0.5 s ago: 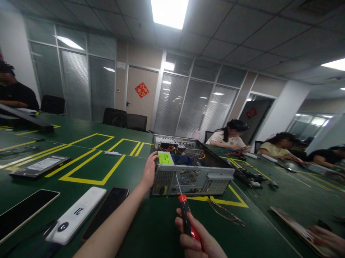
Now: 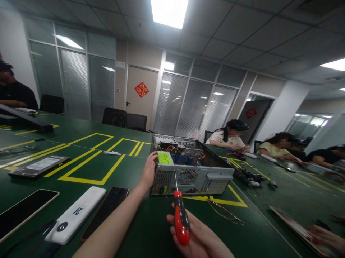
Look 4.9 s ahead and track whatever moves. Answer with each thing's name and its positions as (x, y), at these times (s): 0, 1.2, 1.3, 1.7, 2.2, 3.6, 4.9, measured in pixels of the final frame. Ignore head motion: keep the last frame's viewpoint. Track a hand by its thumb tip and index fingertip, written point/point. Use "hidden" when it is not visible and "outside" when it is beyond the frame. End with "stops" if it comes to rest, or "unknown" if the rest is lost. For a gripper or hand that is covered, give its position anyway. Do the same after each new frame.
red and black screwdriver: (180, 207) (181, 210) (182, 210) (175, 208) (184, 210) (184, 210) (169, 212)
right hand: (188, 226)/(175, 207) (185, 214)/(174, 213) (187, 213)/(173, 209) (180, 221)/(168, 208) (191, 211)/(179, 207) (190, 210)/(174, 205) (176, 217)/(161, 213)

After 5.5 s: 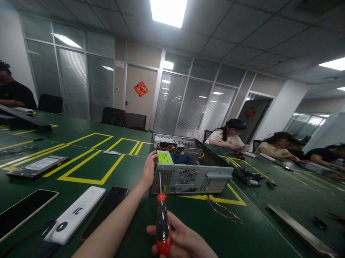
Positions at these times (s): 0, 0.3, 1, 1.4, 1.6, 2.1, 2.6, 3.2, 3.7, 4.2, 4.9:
red and black screwdriver: (162, 211) (170, 209) (167, 210) (171, 211) (172, 210) (174, 210) (171, 211) (169, 213) (172, 211) stops
right hand: (171, 238)/(156, 212) (178, 219)/(164, 223) (178, 229)/(159, 216) (177, 221)/(165, 220) (177, 218)/(170, 238) (182, 211)/(172, 222) (176, 213)/(164, 216) (170, 210)/(162, 220) (175, 209)/(168, 223) (172, 213)/(167, 228) (175, 208)/(166, 218)

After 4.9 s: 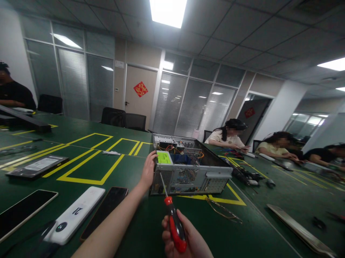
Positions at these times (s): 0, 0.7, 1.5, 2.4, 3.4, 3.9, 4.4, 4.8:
right hand: (174, 208)/(165, 218) (171, 209)/(158, 216) (179, 210)/(170, 222) (175, 209)/(166, 220) (180, 208)/(167, 214) (181, 207)/(169, 214) (174, 208)/(166, 217) (181, 208)/(170, 214)

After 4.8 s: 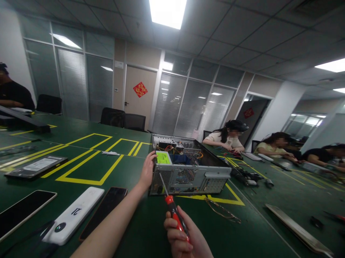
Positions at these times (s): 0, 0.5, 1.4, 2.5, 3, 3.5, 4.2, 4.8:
red and black screwdriver: (173, 210) (180, 212) (185, 211) (181, 210) (185, 211) (182, 211) (179, 211) (185, 210)
right hand: (180, 208)/(169, 215) (185, 209)/(175, 215) (185, 204)/(176, 210) (184, 207)/(173, 210) (185, 205)/(174, 209) (181, 206)/(174, 213) (180, 205)/(170, 209) (191, 207)/(185, 214)

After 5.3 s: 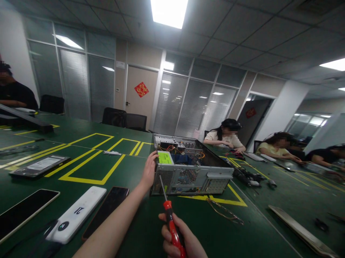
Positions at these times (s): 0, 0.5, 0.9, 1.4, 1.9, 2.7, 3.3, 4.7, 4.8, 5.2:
red and black screwdriver: (169, 216) (170, 213) (164, 212) (169, 211) (160, 212) (164, 212) (172, 210) (176, 211) (177, 212) (174, 209)
right hand: (174, 213)/(160, 218) (173, 209)/(161, 212) (174, 239)/(159, 212) (177, 219)/(164, 224) (172, 247)/(155, 215) (177, 232)/(159, 210) (178, 221)/(167, 218) (180, 213)/(168, 211) (180, 213)/(167, 211) (181, 224)/(169, 210)

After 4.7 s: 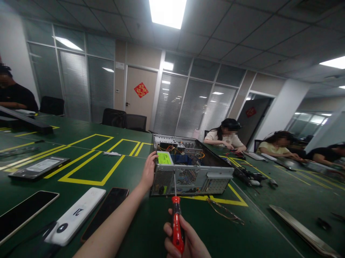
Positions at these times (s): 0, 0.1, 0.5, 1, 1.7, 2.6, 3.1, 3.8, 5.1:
red and black screwdriver: (176, 212) (176, 212) (174, 210) (188, 208) (179, 206) (176, 207) (184, 211) (172, 212) (163, 215)
right hand: (180, 214)/(168, 212) (180, 214)/(167, 212) (181, 224)/(169, 211) (192, 211)/(182, 214) (189, 219)/(176, 203) (185, 219)/(172, 205) (190, 211)/(177, 207) (177, 228)/(167, 207) (172, 229)/(158, 211)

